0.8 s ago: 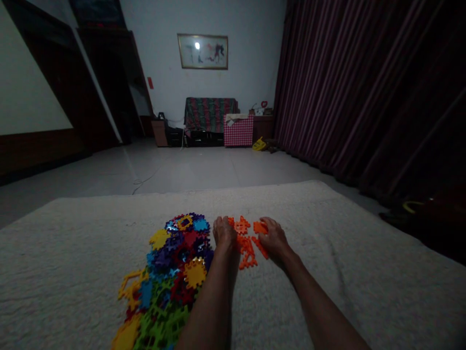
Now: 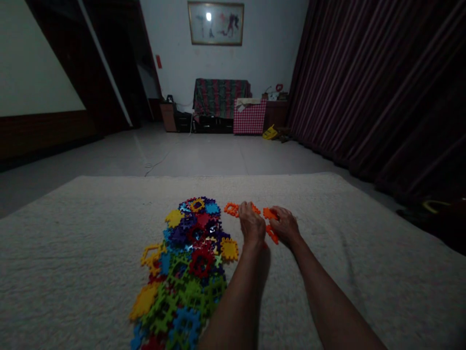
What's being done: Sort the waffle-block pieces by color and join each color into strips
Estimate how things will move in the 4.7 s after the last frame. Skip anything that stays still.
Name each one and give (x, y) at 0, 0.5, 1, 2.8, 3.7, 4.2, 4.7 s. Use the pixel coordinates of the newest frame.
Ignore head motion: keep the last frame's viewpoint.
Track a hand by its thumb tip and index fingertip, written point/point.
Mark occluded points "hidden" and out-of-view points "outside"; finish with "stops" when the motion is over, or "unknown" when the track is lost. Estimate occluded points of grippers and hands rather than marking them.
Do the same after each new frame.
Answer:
solid orange square piece: (269, 214) (269, 214) (278, 210) (273, 203) (273, 203) (273, 203) hidden
orange square frame piece: hidden hidden hidden (252, 213) (267, 215) (275, 216) (274, 203)
left hand: (248, 215)/(249, 203) (232, 221)/(232, 206) (240, 219)/(240, 208) (239, 218)/(241, 209) stops
right hand: (273, 220)/(268, 210) (273, 220)/(268, 211) (281, 215)/(278, 204) (256, 219)/(252, 212) unknown

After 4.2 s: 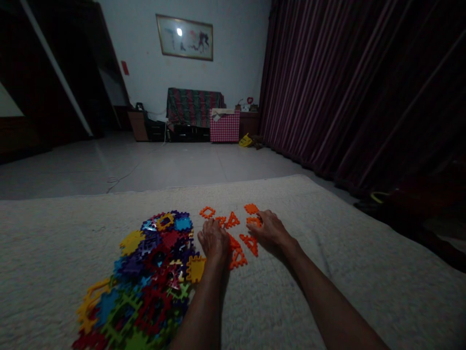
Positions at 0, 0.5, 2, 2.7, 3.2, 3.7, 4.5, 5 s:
orange square frame piece: (254, 222) (253, 209) (252, 207) (252, 207) hidden hidden hidden hidden
orange square frame piece: (221, 222) (221, 222) (240, 225) (257, 225) (253, 206) stops
orange square frame piece: (208, 212) (208, 212) (208, 212) (208, 212) (208, 212) (208, 212) (231, 214) (250, 224)
left hand: (219, 228)/(221, 221) (218, 228)/(221, 221) (234, 228)/(239, 217) (219, 226)/(223, 217) (219, 226)/(222, 218) (201, 227)/(197, 214) (206, 223)/(208, 213) (227, 226)/(231, 219)
right hand: (249, 224)/(254, 216) (251, 213)/(257, 207) (247, 222)/(242, 219) (257, 231)/(256, 221) (252, 208)/(255, 202) (246, 211)/(243, 205) (234, 219)/(231, 213) (246, 226)/(251, 219)

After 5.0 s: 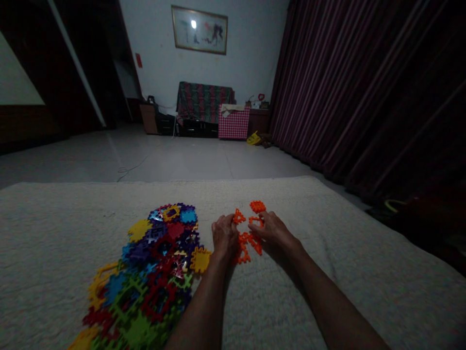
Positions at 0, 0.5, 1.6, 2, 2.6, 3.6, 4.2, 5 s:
orange square frame piece: (256, 223) (261, 211) (259, 205) (259, 205) (259, 205) (259, 205) (259, 205) hidden
orange square frame piece: (237, 237) (237, 237) (237, 237) (237, 237) (254, 234) (253, 224) (263, 220) (258, 205)
left hand: (232, 223)/(236, 216) (231, 222)/(235, 216) (229, 219)/(229, 210) (228, 220)/(229, 211) (235, 230)/(238, 231) (246, 218)/(239, 212) (243, 218)/(243, 216) (230, 218)/(231, 213)
right hand: (251, 224)/(256, 217) (256, 215)/(260, 210) (241, 258)/(240, 236) (265, 244)/(258, 232) (261, 236)/(255, 233) (248, 233)/(254, 222) (257, 225)/(265, 214) (259, 205)/(266, 198)

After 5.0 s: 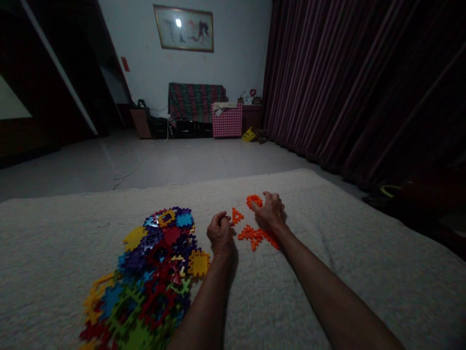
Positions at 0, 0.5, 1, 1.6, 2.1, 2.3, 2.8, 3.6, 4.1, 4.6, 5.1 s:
orange triangle piece: (247, 233) (249, 232) (250, 228) (252, 220) (251, 217) (252, 215) (252, 219) (258, 207) (258, 208) (262, 213) (262, 213)
left hand: (226, 218)/(227, 213) (234, 224)/(239, 218) (242, 229)/(247, 222) (252, 224)/(255, 226) (256, 223)/(253, 219) (255, 221)/(251, 218) (251, 222)/(254, 215) (232, 213)/(230, 211) (224, 219)/(223, 212) (226, 221)/(225, 212) (235, 221)/(239, 215)
right hand: (255, 202)/(262, 194) (258, 237)/(254, 232) (256, 230)/(255, 228) (254, 229)/(251, 222) (253, 225)/(252, 221) (253, 227)/(253, 215) (248, 225)/(249, 214) (254, 211)/(259, 199) (252, 211)/(254, 199) (238, 227)/(231, 226) (237, 219)/(235, 219)

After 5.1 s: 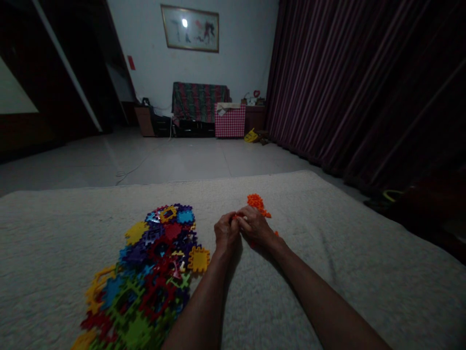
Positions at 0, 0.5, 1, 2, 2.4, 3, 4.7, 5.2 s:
orange triangle piece: (236, 218) (238, 214) (239, 213) (240, 211) (241, 210) (258, 208) stops
right hand: (238, 218)/(235, 217) (265, 214)/(262, 207) (265, 211)/(262, 204) (248, 210)/(245, 207) (241, 216)/(237, 204) (263, 214)/(256, 202) (286, 233)/(270, 216) (287, 244)/(273, 231)

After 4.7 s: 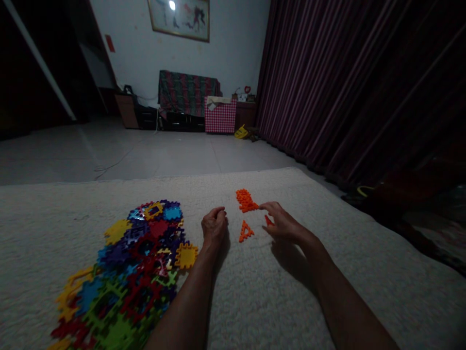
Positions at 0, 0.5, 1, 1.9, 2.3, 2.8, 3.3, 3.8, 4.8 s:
orange triangle piece: (269, 222) (268, 232) (261, 222) (252, 207) (250, 208) (250, 208) (250, 208) (250, 208) hidden
orange triangle piece: (245, 231) (245, 231) (245, 231) (245, 231) (245, 231) (244, 234) (253, 226) (255, 226) (253, 209)
right hand: (273, 227)/(258, 211) (274, 238)/(261, 226) unknown

